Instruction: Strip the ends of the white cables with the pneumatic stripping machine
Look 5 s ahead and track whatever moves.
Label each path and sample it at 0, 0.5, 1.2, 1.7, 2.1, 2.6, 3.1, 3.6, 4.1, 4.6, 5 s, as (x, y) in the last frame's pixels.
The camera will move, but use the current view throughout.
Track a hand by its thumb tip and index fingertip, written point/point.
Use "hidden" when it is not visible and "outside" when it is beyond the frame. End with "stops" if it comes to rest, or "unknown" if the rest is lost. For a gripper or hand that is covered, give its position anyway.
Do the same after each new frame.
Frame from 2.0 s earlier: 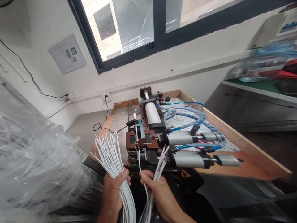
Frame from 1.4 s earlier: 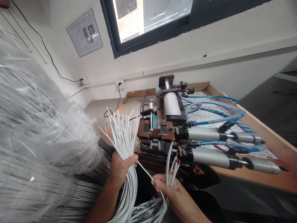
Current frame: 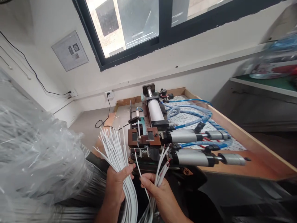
large bundle of white cables: (122, 170) (133, 194) (141, 220) (140, 222) (122, 205) (112, 193) (118, 177) (120, 172) (121, 175) (122, 171) (122, 171)
small bunch of stripped white cables: (158, 178) (166, 197) outside outside outside (166, 222) (157, 177) (155, 171) hidden hidden hidden
left hand: (132, 166)/(129, 163) (143, 196)/(142, 192) outside/(153, 221) outside (133, 200)/(132, 192) (121, 183)/(119, 184) (125, 169)/(123, 166) (128, 166)/(124, 165) (128, 167)/(124, 161) (132, 166)/(127, 160) (132, 166)/(127, 163)
right hand: (142, 176)/(143, 187) (153, 185)/(155, 196) (158, 212)/outside (168, 204)/(175, 221) outside (149, 221)/outside (147, 166)/(143, 170) (144, 162)/(143, 170) (155, 193)/(156, 187) (143, 171)/(140, 181) (143, 167)/(140, 176)

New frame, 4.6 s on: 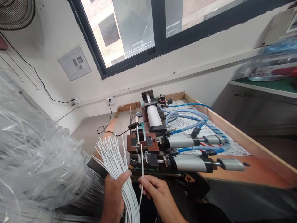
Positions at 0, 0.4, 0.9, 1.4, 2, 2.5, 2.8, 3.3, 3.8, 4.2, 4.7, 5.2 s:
large bundle of white cables: (121, 177) (121, 177) (124, 182) (119, 179) (120, 176) (119, 175) (121, 176) (121, 174) (128, 184) (123, 183) (121, 181) (120, 175)
small bunch of stripped white cables: (142, 180) (143, 180) (155, 181) (155, 181) (156, 179) (149, 180) (153, 182) (156, 179) (151, 180) (157, 180) (154, 185) (154, 176)
left hand: (130, 172)/(126, 166) (130, 172)/(126, 168) (133, 177)/(131, 175) (127, 172)/(123, 170) (126, 168)/(124, 166) (127, 166)/(124, 162) (129, 168)/(128, 167) (128, 166)/(126, 164) (138, 183)/(136, 176) (130, 175)/(127, 172) (129, 175)/(127, 173) (127, 169)/(124, 166)
right hand: (141, 177)/(139, 188) (141, 173)/(139, 183) (140, 174)/(138, 183) (140, 174)/(138, 182) (141, 174)/(140, 181) (136, 178)/(132, 182) (137, 179)/(134, 183) (143, 172)/(141, 179) (139, 173)/(138, 181) (143, 172)/(142, 180) (137, 181)/(136, 186) (141, 167)/(138, 173)

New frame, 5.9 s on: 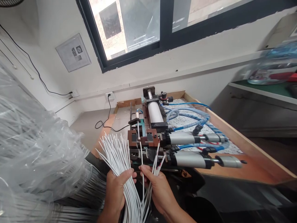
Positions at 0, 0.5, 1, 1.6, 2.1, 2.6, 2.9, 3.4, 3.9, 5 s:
left hand: (132, 169)/(130, 166) (135, 173)/(133, 168) (131, 169)/(127, 165) (131, 169)/(128, 166) (134, 175)/(132, 170) (132, 172)/(129, 169) (132, 174)/(130, 171) (128, 170)/(125, 168) (130, 172)/(127, 168) (128, 169)/(125, 167)
right hand: (142, 166)/(140, 170) (136, 168)/(136, 174) (141, 162)/(140, 167) (141, 163)/(140, 168) (138, 168)/(137, 176) (140, 169)/(138, 174) (138, 171)/(137, 175) (139, 166)/(137, 171) (142, 169)/(140, 173) (144, 173)/(144, 184)

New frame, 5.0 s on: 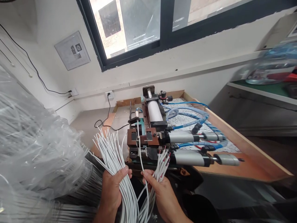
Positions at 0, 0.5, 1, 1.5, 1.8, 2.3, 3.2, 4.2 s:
large bundle of white cables: (119, 173) (117, 173) (124, 190) (125, 210) (129, 210) (130, 199) (99, 177) (118, 167)
small bunch of stripped white cables: (159, 175) (152, 191) (150, 218) outside outside (158, 213) (157, 175) (155, 172)
left hand: (128, 167)/(125, 165) (126, 167)/(124, 164) (137, 187)/(134, 179) (141, 209)/(137, 194) (144, 210)/(139, 189) (144, 199)/(140, 190) (113, 168)/(105, 165) (128, 162)/(125, 159)
right hand: (144, 171)/(144, 181) (139, 189)/(139, 202) (141, 221)/outside outside (152, 222)/outside (146, 212)/outside (144, 167)/(141, 171) (142, 167)/(140, 174)

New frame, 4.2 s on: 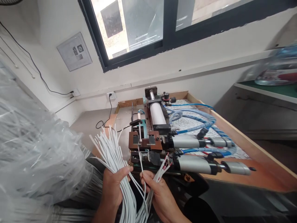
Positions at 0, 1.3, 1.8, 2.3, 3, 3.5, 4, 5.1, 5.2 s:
large bundle of white cables: (119, 172) (128, 185) (125, 183) (129, 182) (130, 163) (126, 162) (125, 169) (120, 167) (120, 167)
red-handled scissors: hidden hidden hidden hidden (170, 173) hidden hidden (219, 158) (219, 158)
left hand: (130, 167)/(126, 164) (141, 183)/(137, 173) (138, 181)/(135, 172) (143, 180)/(138, 171) (142, 161)/(140, 154) (138, 159)/(133, 152) (137, 163)/(132, 157) (131, 161)/(125, 157) (131, 161)/(125, 157)

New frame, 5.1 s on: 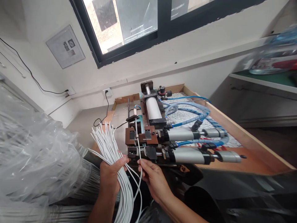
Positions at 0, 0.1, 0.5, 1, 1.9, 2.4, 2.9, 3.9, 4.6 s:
large bundle of white cables: (116, 164) (117, 164) (116, 163) (118, 168) (119, 178) (115, 176) (113, 170) (116, 174) (118, 166)
single white cable: (141, 164) (141, 164) (142, 165) (140, 170) (142, 199) (144, 174) (142, 164) (152, 182) (153, 166)
single white cable: hidden hidden hidden hidden hidden hidden hidden (142, 177) (141, 164)
left hand: (126, 157)/(121, 153) (127, 157)/(121, 154) (127, 157)/(121, 153) (128, 160)/(123, 155) (132, 172)/(127, 167) (124, 169)/(120, 164) (123, 163)/(117, 157) (127, 168)/(123, 162) (128, 161)/(123, 157)
right hand: (140, 160)/(138, 163) (140, 159)/(138, 164) (141, 158)/(139, 162) (140, 166)/(137, 169) (146, 198)/(147, 212) (144, 169)/(141, 171) (141, 160)/(139, 162) (141, 173)/(139, 176) (139, 163)/(135, 167)

